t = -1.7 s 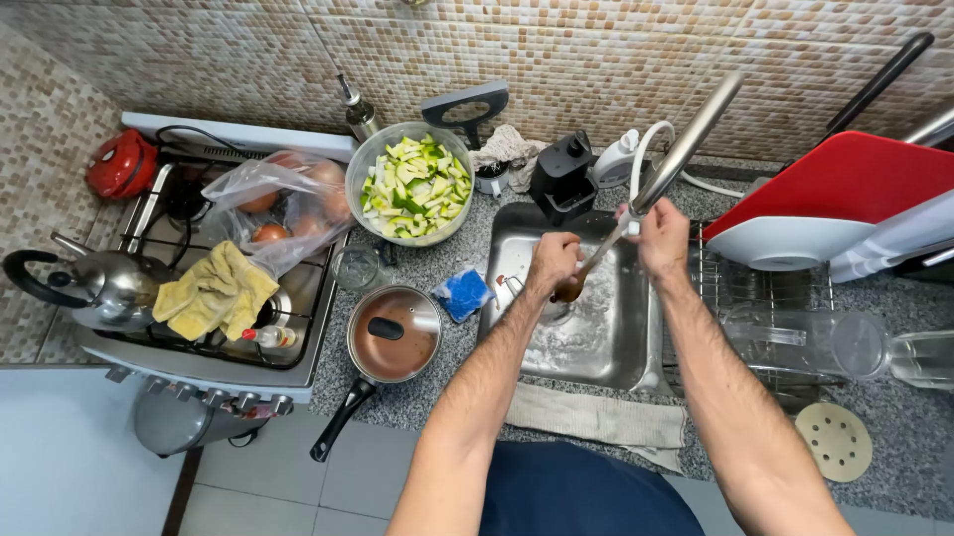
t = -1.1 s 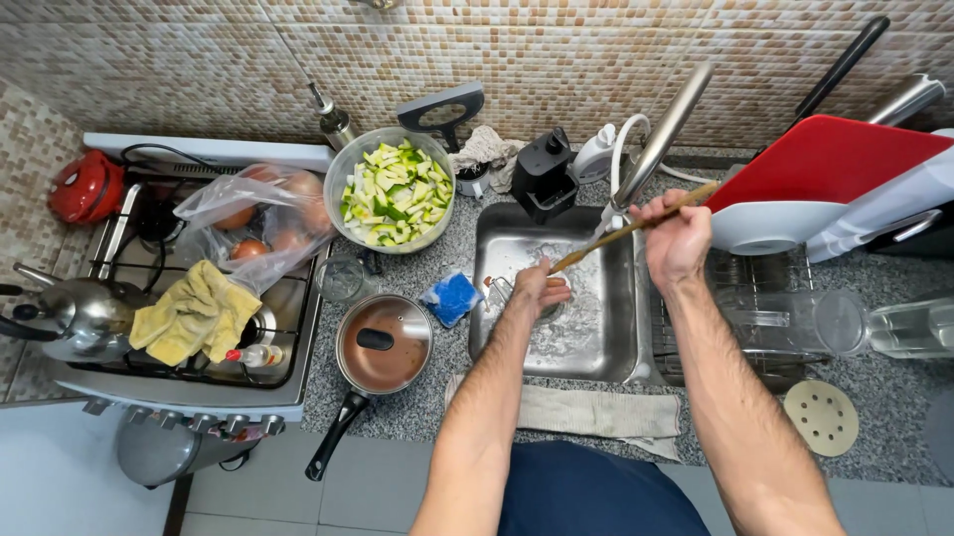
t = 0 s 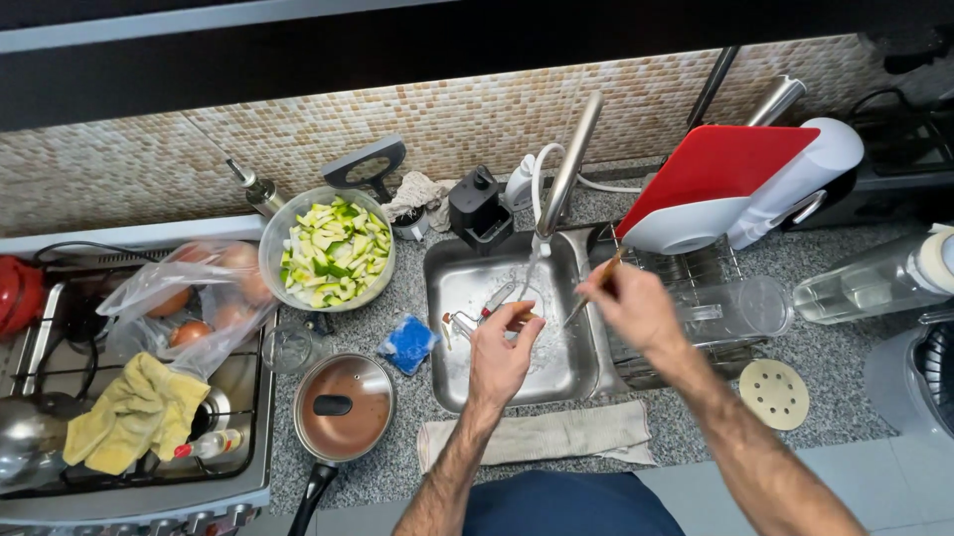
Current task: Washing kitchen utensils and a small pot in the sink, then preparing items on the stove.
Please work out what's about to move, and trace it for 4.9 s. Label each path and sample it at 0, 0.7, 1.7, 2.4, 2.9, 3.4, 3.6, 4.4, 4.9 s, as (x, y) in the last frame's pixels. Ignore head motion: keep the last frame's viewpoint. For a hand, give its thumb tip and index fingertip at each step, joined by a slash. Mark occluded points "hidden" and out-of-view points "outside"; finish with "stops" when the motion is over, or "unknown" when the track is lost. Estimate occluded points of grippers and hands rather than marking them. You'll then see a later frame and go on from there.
wooden spoon: (601, 278) (761, 82) hidden hidden (715, 114) stops
glass pot lid with black knob: (343, 405) (343, 405) (343, 405) (389, 364) (491, 344) (508, 348) (521, 355) (514, 340) (486, 349)
blue sponge: (410, 344) (410, 344) (410, 344) (437, 339) (483, 347) (499, 378) (513, 326) (503, 321) (518, 369)
left hand: (542, 321)/(534, 306) (495, 402)/(497, 392) (399, 377)/(402, 370) (372, 358)/(369, 347) (426, 321)/(483, 318) (464, 324)/(498, 321) (501, 334)/(525, 323) (476, 313)/(506, 319) (460, 331)/(488, 306)
right hand: (587, 291)/(594, 289) (726, 112)/(746, 106) (461, 359)/(461, 341) (444, 338)/(445, 321) (501, 363)/(489, 335) (508, 392)/(500, 370) (523, 331)/(519, 317) (498, 324)/(500, 315) (517, 372)/(524, 363)

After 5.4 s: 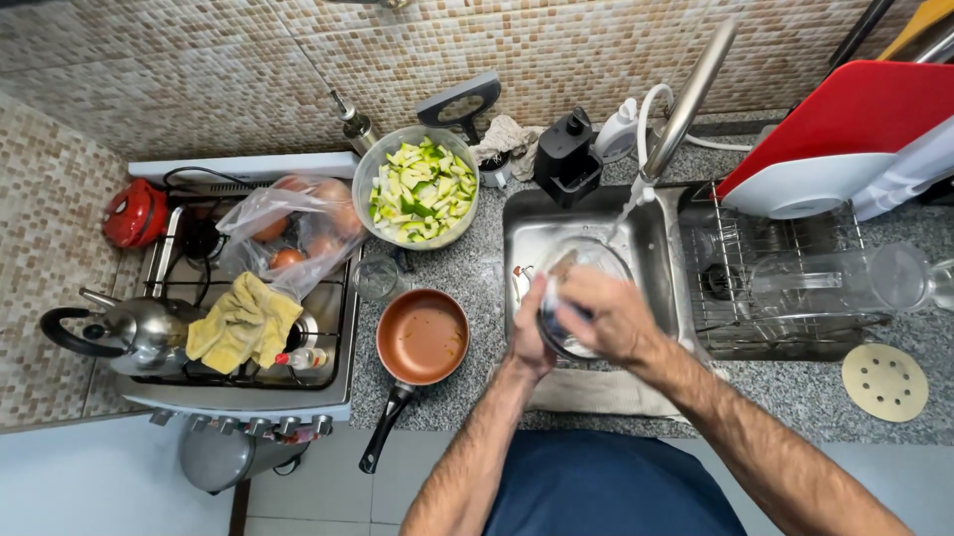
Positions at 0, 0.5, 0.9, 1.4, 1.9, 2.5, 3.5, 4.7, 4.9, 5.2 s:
glass pot lid with black knob: (583, 296) (577, 307) (571, 295) (562, 301) (583, 278) (613, 254) (606, 269) (614, 262) (626, 257) (609, 249)
blue sponge: (559, 311) (592, 273) (549, 326) (532, 272) (431, 347) stops
left hand: (540, 271)/(576, 268) (553, 282)/(571, 272) (534, 276)/(566, 273) (511, 278)/(539, 267) (532, 258)/(564, 256) (555, 224)/(597, 229) (578, 253)/(575, 247) (577, 256)/(573, 241) (582, 254)/(581, 237) (569, 245)/(568, 229)
right hand: (553, 308)/(558, 307) (594, 276)/(613, 285) (557, 334)/(576, 335) (534, 275)/(549, 277) (575, 263)/(567, 260) (652, 247)/(654, 236) (632, 280)/(641, 271) (613, 317)/(630, 258) (580, 341)/(575, 269) (585, 307)/(575, 244)

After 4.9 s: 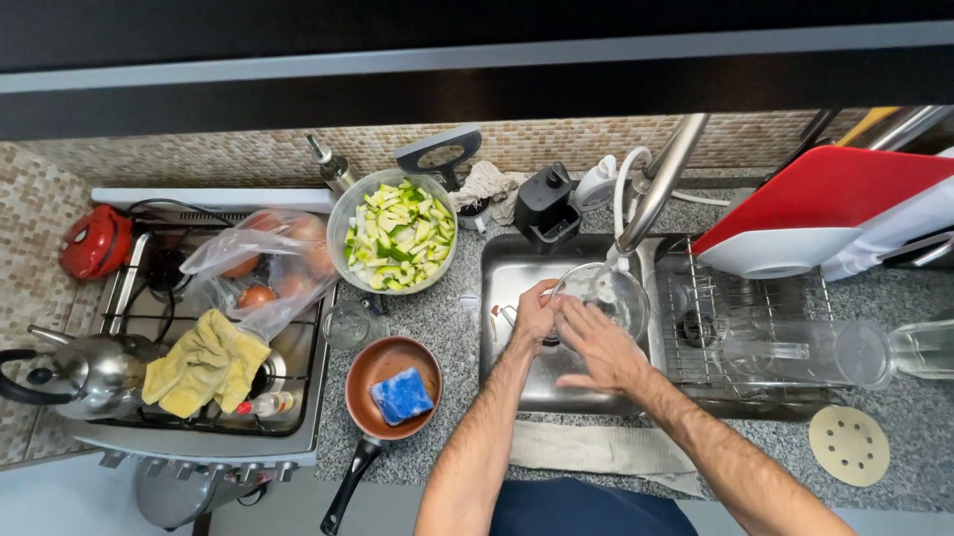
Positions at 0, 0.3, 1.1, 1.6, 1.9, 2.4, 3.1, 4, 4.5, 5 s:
glass pot lid with black knob: (602, 304) (586, 294) (581, 289) (591, 295) (598, 332) (634, 347) (669, 334) (690, 343) stops
blue sponge: (401, 396) (401, 396) (401, 396) (401, 396) (401, 396) (401, 396) (401, 396) (401, 396) (382, 394) (445, 333)
small copper-lined saucepan with black handle: (394, 387) (394, 387) (394, 387) (394, 387) (394, 387) (394, 387) (394, 387) (394, 387) (394, 387) (405, 366)
left hand: (559, 297)/(559, 280) (547, 288)/(546, 271) (538, 283)/(538, 270) (541, 302)/(542, 302) (567, 327)/(562, 317) (614, 321)/(615, 324) (680, 308)/(669, 301) (605, 345)/(600, 336) (363, 377)/(364, 376) (413, 420)/(389, 430)
right hand: (554, 388)/(551, 315) (560, 353)/(552, 289) (597, 337)/(578, 306) (620, 270)/(612, 277) (642, 326)/(631, 321) (639, 385)/(679, 368) (643, 361)/(674, 347) (624, 360)/(653, 341) (410, 393)/(398, 382) (450, 360)/(454, 306)

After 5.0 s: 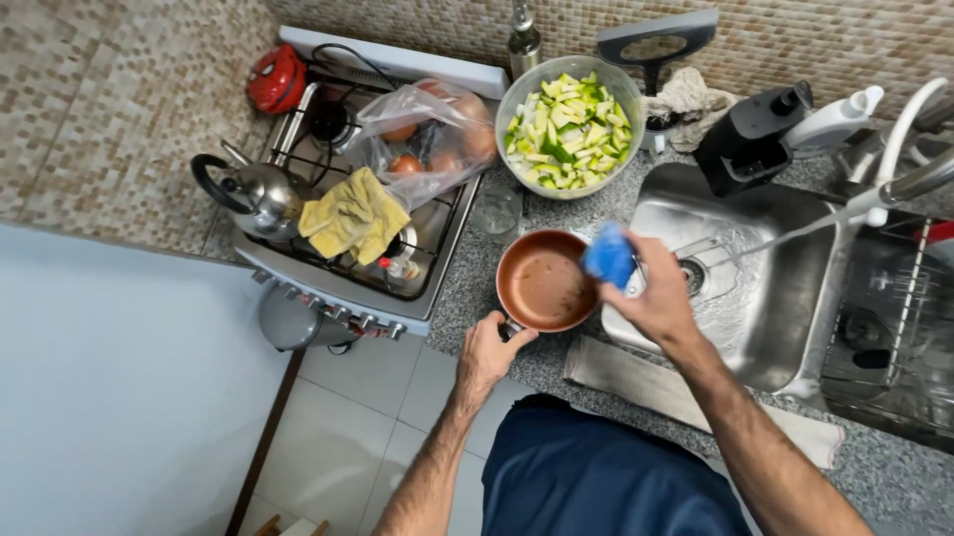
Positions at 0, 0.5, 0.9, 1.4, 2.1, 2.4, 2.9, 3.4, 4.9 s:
blue sponge: (610, 258) (775, 398) (804, 423) (794, 436) (794, 436) (794, 436) (805, 420) (708, 325) (569, 310)
small copper-lined saucepan with black handle: (547, 280) (746, 243) (748, 255) (758, 265) (763, 267) (760, 261) (685, 245) (648, 294) (601, 295)
left hand: (539, 333)/(509, 335) (699, 284)/(669, 260) (712, 300)/(681, 283) (707, 303)/(685, 286) (713, 297)/(694, 281) (701, 284)/(687, 266) (627, 265)/(625, 257) (600, 328)/(583, 316) (554, 330)/(544, 323)
right hand: (597, 286)/(619, 232) (738, 409)/(802, 388) (757, 430)/(842, 409) (701, 281)/(695, 246) (718, 294)/(736, 275) (710, 303)/(723, 311) (756, 434)/(820, 395) (690, 350)/(705, 305) (571, 318)/(578, 322)

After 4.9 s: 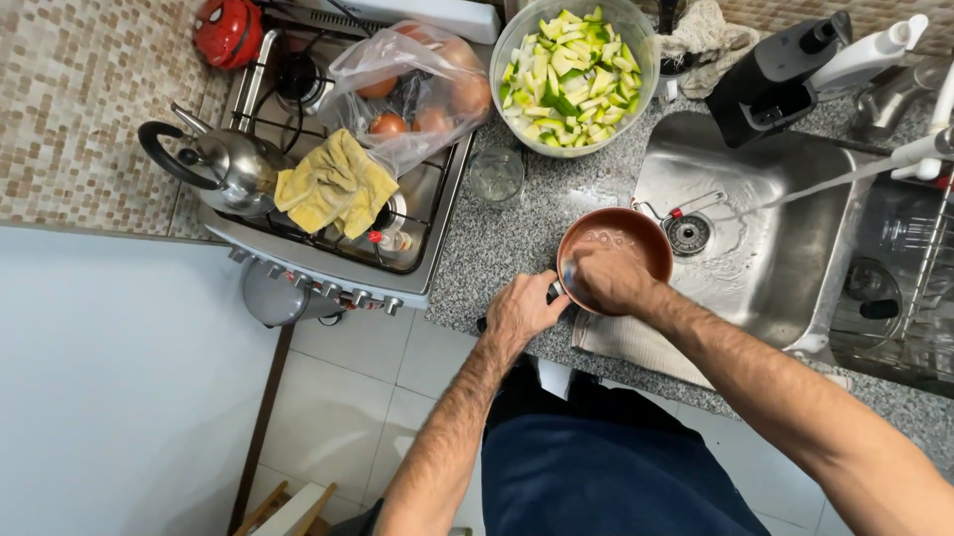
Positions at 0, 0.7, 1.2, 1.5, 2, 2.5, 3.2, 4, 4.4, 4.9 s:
blue sponge: (578, 277) (636, 258) (597, 247) (621, 231) hidden hidden (659, 243) (676, 246) (612, 229) (678, 261)
small copper-lined saucepan with black handle: (614, 261) (619, 258) (621, 253) (615, 251) (617, 255) (618, 253) (619, 255) (630, 262) (634, 274) (637, 282)
left hand: (565, 300)/(553, 293) (572, 295)/(559, 265) (574, 291)/(567, 246) (570, 287)/(566, 226) (571, 290)/(571, 228) (571, 285)/(573, 223) (575, 289)/(580, 224) (579, 294)/(561, 266) (575, 297)/(560, 281) (565, 287)/(560, 275)
right hand: (579, 284)/(586, 287) (623, 274)/(631, 277) (577, 278)/(584, 280) (622, 248)/(624, 241) (621, 271)/(622, 280) (619, 267)/(631, 288) (665, 255)/(691, 224) (662, 259)/(686, 250) (623, 223)/(620, 219) (678, 277)/(691, 255)

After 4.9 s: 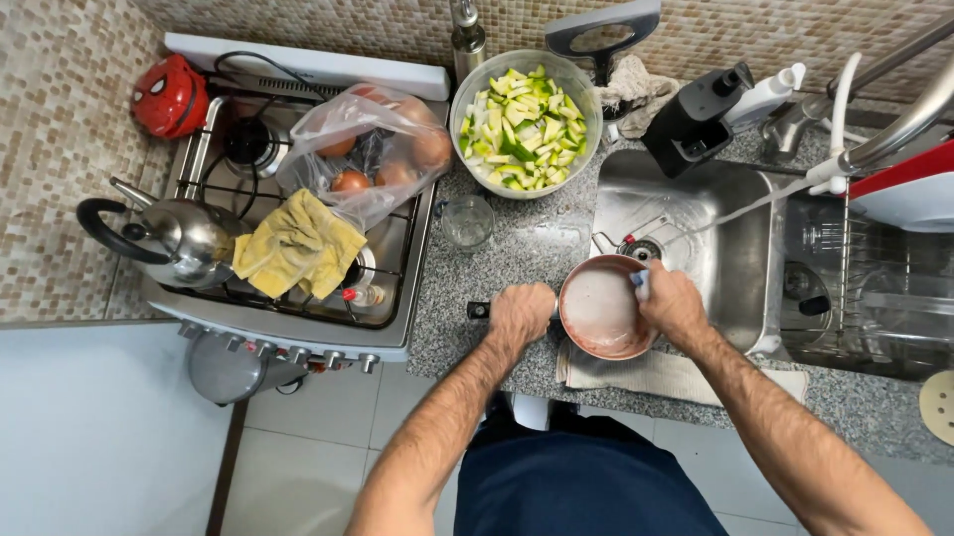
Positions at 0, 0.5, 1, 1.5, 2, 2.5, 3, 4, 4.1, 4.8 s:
blue sponge: (641, 283) (644, 267) (649, 247) (646, 283) (622, 258) (629, 259) (584, 266) (720, 232) (699, 233) (734, 183)
small copper-lined saucepan with black handle: (608, 307) (614, 309) (618, 304) (617, 303) (619, 304) (620, 304) (618, 310) (687, 218) (691, 209) (650, 211)
left hand: (541, 320)/(535, 309) (536, 312)/(537, 311) (539, 310)/(541, 313) (539, 314)/(541, 315) (549, 304)/(549, 313) (546, 299)/(546, 310) (544, 304)/(546, 318) (624, 281)/(621, 272) (628, 278)/(628, 269) (594, 285)/(589, 281)
right hand: (642, 297)/(649, 275) (579, 269)/(569, 266) (650, 247)/(660, 221) (647, 295)/(656, 273) (634, 265)/(636, 254) (643, 272)/(645, 258) (595, 264)/(589, 260) (703, 218)/(710, 219) (676, 213)/(685, 212) (718, 167)/(723, 145)

